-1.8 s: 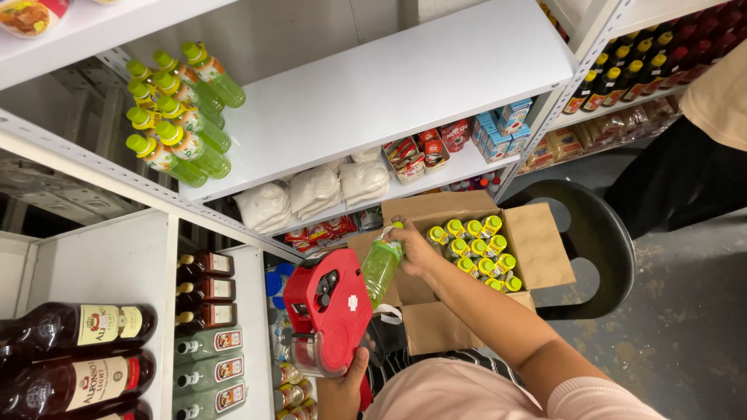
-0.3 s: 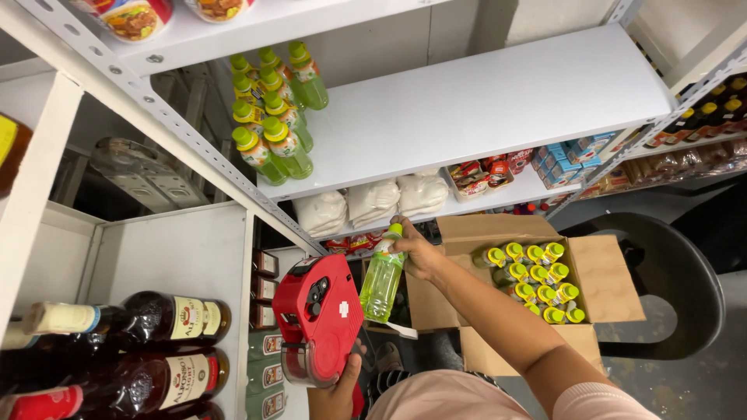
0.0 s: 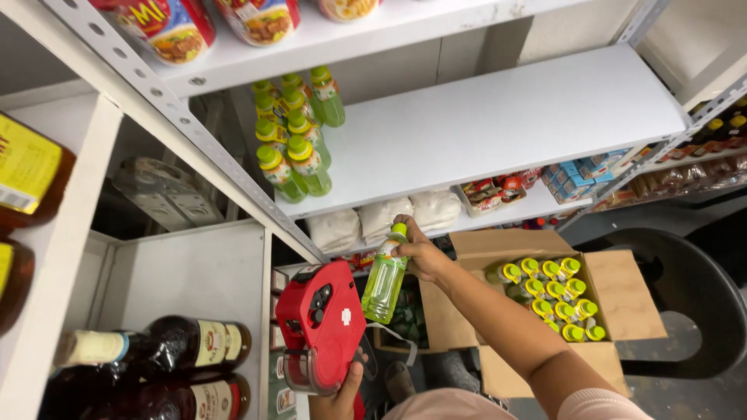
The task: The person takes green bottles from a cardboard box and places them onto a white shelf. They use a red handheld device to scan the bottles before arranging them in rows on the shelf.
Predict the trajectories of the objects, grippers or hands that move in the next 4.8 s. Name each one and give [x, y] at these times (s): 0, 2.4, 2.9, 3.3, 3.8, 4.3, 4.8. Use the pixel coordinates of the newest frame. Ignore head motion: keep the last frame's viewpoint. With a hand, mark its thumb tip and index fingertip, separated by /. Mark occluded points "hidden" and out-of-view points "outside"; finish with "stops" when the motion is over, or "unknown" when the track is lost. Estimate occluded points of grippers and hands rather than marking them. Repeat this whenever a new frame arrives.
red price label gun: [320, 325] hidden hidden hidden [440, 308] [455, 315] [450, 307]
green drink bottle: [386, 275] [338, 128] [333, 112] stops
green drink bottle: hidden hidden hidden hidden [520, 308] [508, 295] [517, 274]
right hand: [396, 254]/[394, 221] [349, 146]/[350, 122] [348, 153]/[361, 127] [447, 225]/[459, 214] [534, 296]/[537, 287] [513, 300]/[511, 294] [526, 271]/[520, 262]

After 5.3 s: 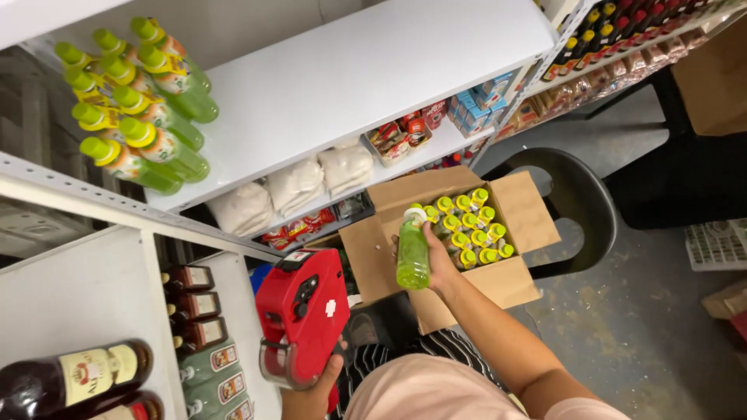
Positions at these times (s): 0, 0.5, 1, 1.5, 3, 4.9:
red price label gun: [303, 316] [305, 309] [306, 291] [314, 296] [288, 311] hidden
green drink bottle: [412, 249] [346, 253] [336, 249] [341, 246] [338, 256] [212, 132]
left hand: [341, 358]/[329, 334] [326, 354]/[317, 342] [327, 334]/[319, 334] [330, 342]/[322, 353] [310, 354]/[307, 348] unknown
right hand: [430, 222]/[400, 231] [359, 235]/[342, 236] [347, 236]/[340, 226] [359, 231]/[340, 221] [352, 226]/[335, 229] [219, 153]/[226, 106]

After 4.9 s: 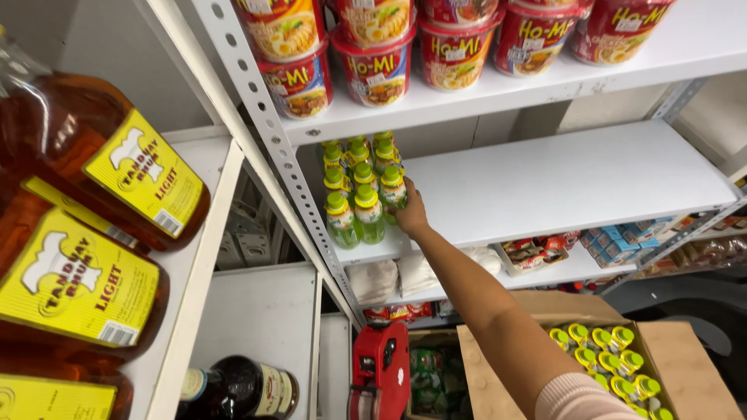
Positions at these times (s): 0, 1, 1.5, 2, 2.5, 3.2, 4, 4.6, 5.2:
red price label gun: hidden [407, 367] [511, 376] [536, 395] outside [516, 394] [556, 375] [565, 367] [549, 378]
green drink bottle: [556, 338] [556, 338] [556, 338] [556, 338] [543, 318] [551, 362] [570, 331] [583, 331] [579, 323]
right hand: [384, 211]/[401, 176] [493, 306]/[496, 305] [589, 356]/[594, 355] [559, 325]/[561, 304] [547, 321]/[543, 304] [562, 317]/[542, 332] [594, 302]/[550, 304] [613, 306]/[563, 297] [604, 302]/[566, 290]

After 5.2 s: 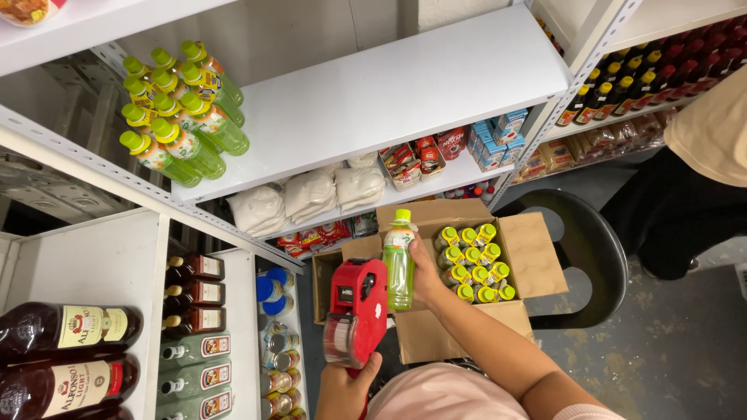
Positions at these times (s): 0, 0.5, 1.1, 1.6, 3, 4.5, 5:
red price label gun: [356, 312] [349, 308] [351, 307] [348, 306] [260, 304] [223, 296] [270, 283]
green drink bottle: [399, 260] [400, 262] [403, 264] [400, 265] [304, 238] [219, 145] [219, 145]
left hand: [376, 356]/[370, 343] [370, 353]/[366, 344] [370, 352]/[366, 339] [369, 351]/[364, 337] [277, 346]/[277, 334] [236, 338]/[239, 328] [279, 329]/[282, 321]
right hand: [420, 239]/[398, 229] [408, 242]/[388, 244] [413, 239]/[391, 246] [410, 238]/[388, 246] [303, 247]/[311, 213] [240, 172]/[258, 132] [379, 246]/[390, 238]

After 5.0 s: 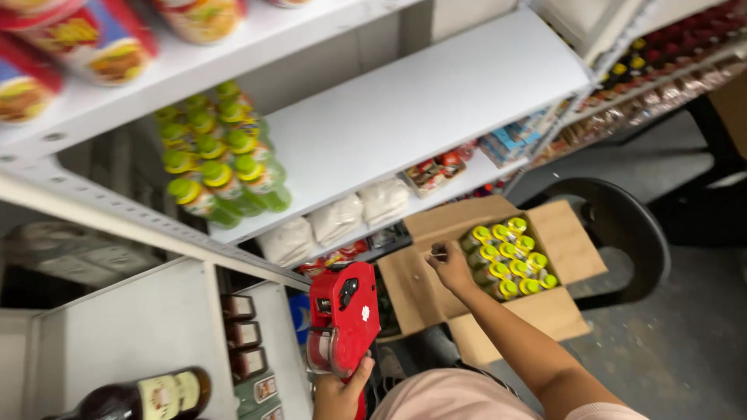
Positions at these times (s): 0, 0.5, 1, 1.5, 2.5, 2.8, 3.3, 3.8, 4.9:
red price label gun: [343, 317] [436, 307] [449, 315] [439, 317] [443, 324] [438, 328] [434, 329] [436, 323] [461, 299]
green drink bottle: [502, 289] [502, 289] [486, 280] [480, 268] [468, 270] [459, 273] [460, 272] [455, 262] [463, 257]
left hand: [367, 364]/[364, 354] [452, 353]/[443, 339] [467, 361]/[452, 340] [462, 360]/[447, 343] [472, 368]/[464, 359] [469, 370]/[461, 363] [464, 372]/[455, 361] [467, 367]/[456, 355] [490, 340]/[475, 341]
right hand: [425, 256]/[433, 246] [492, 283]/[500, 271] [499, 283]/[490, 273] [480, 274]/[480, 259] [478, 228]/[462, 237] [467, 234]/[445, 254] [464, 227]/[444, 252] [463, 236]/[444, 236] [473, 235]/[452, 228]

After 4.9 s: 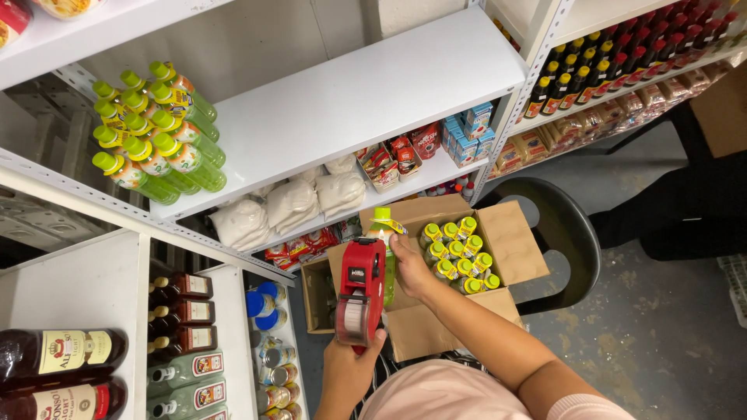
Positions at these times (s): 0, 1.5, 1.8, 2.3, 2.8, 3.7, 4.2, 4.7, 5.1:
red price label gun: [361, 292] [311, 261] [370, 261] [421, 264] [454, 241] [467, 234] stops
green drink bottle: [384, 254] [389, 260] [428, 252] [469, 285] [454, 298] [408, 263] [406, 267] [411, 269] [417, 265]
left hand: [382, 333]/[374, 333] [341, 304]/[333, 297] [372, 298]/[350, 281] [414, 295]/[396, 272] [448, 270]/[430, 248] [397, 269]/[390, 265] [402, 278]/[397, 277] [406, 268]/[402, 269] [415, 260]/[409, 259]
right hand: [394, 234]/[381, 226] [404, 233]/[384, 231] [456, 224]/[428, 225] [501, 265]/[474, 259] [487, 282]/[463, 273] [426, 250]/[411, 243] [425, 251]/[407, 243] [425, 256]/[413, 248] [430, 254]/[420, 241]

